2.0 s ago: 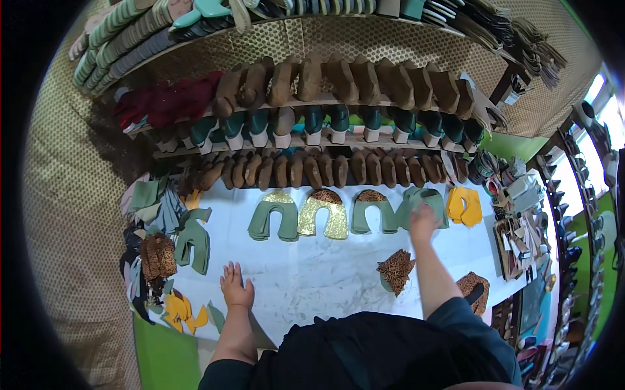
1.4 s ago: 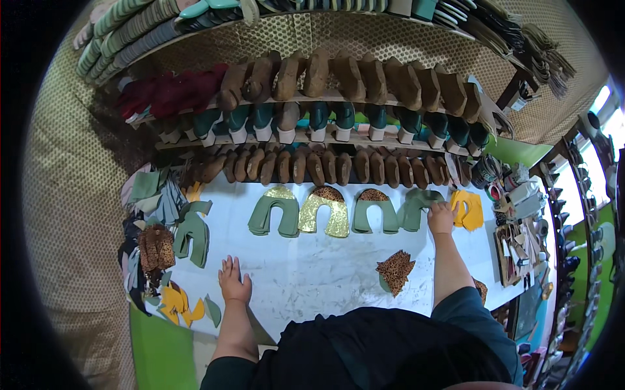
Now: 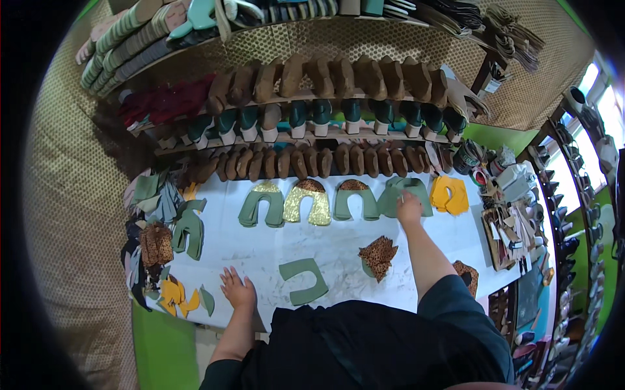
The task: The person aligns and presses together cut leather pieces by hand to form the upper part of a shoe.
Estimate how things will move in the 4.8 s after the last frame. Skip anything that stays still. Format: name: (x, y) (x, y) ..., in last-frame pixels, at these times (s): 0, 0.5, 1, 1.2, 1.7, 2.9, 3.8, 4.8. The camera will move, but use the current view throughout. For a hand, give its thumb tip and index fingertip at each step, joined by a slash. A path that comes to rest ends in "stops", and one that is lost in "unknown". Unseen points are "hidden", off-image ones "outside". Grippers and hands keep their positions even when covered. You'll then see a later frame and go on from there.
green U-shaped leather upper: (402, 190) (402, 190) (398, 187) (394, 191) (311, 265) (344, 260) (392, 195) (398, 195)
green U-shaped leather upper: (400, 189) (400, 189) (397, 186) (393, 189) (312, 257) (189, 235) stops
right hand: (400, 199)/(402, 192) (410, 207)/(409, 207) (410, 191)/(412, 189) (407, 201)/(408, 199) (330, 270)/(330, 267) (358, 247)/(354, 242) (400, 196)/(405, 184) (391, 256)/(389, 254)

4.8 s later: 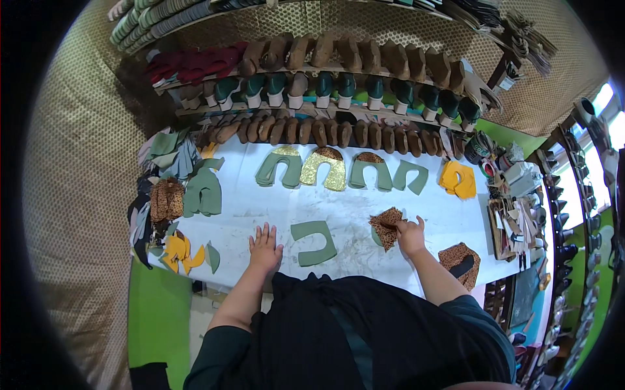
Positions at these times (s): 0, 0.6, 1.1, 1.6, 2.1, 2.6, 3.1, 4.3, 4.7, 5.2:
leopard-print toe cap piece: (389, 224) (388, 224) (391, 223) (392, 221) (333, 235) stops
left hand: (281, 247)/(273, 227) (312, 246)/(309, 224) (379, 245)/(387, 229) (356, 232)/(359, 212) (326, 256)/(322, 229) stops
right hand: (399, 231)/(398, 228) (398, 232)/(391, 227) (399, 232)/(391, 230) (408, 224)/(404, 214) (344, 242)/(339, 236) (341, 239)/(337, 234) (341, 239)/(338, 234) (338, 249)/(335, 246) stops

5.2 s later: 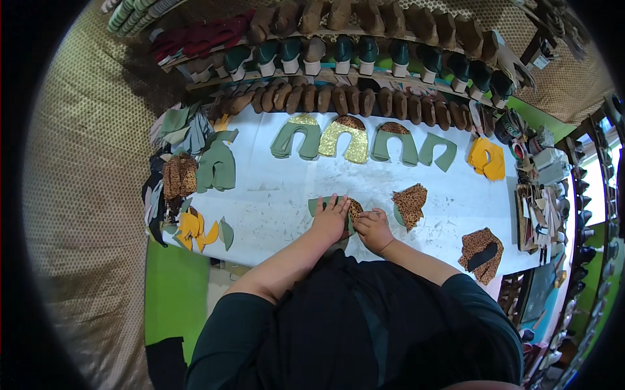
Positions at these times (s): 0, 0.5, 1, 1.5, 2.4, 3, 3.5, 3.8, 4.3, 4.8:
green U-shaped leather upper: (335, 214) (335, 214) (335, 215) (336, 214) (337, 208) (337, 208) (337, 208) (337, 208) (340, 212) (370, 193)
leopard-print toe cap piece: (355, 212) (355, 212) (356, 213) (354, 212) (356, 217) (356, 216) (355, 211) (356, 215) (357, 213) (381, 182)
right hand: (358, 231)/(355, 226) (358, 233)/(355, 229) (361, 237)/(356, 230) (362, 234)/(354, 225) (354, 216)/(348, 201) (355, 209)/(348, 199) (360, 223)/(352, 216) (353, 212)/(346, 201) (359, 218)/(363, 209) (383, 177)/(383, 175)

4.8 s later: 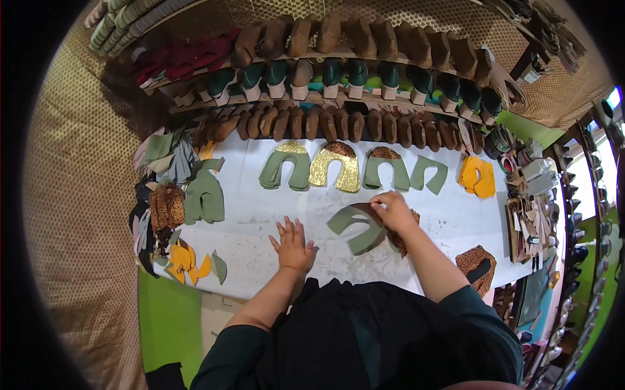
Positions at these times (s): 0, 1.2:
green U-shaped leather upper: (362, 223) (381, 169)
leopard-print toe cap piece: (372, 211) (386, 156)
right hand: (374, 205)/(373, 203) (386, 177)/(384, 176)

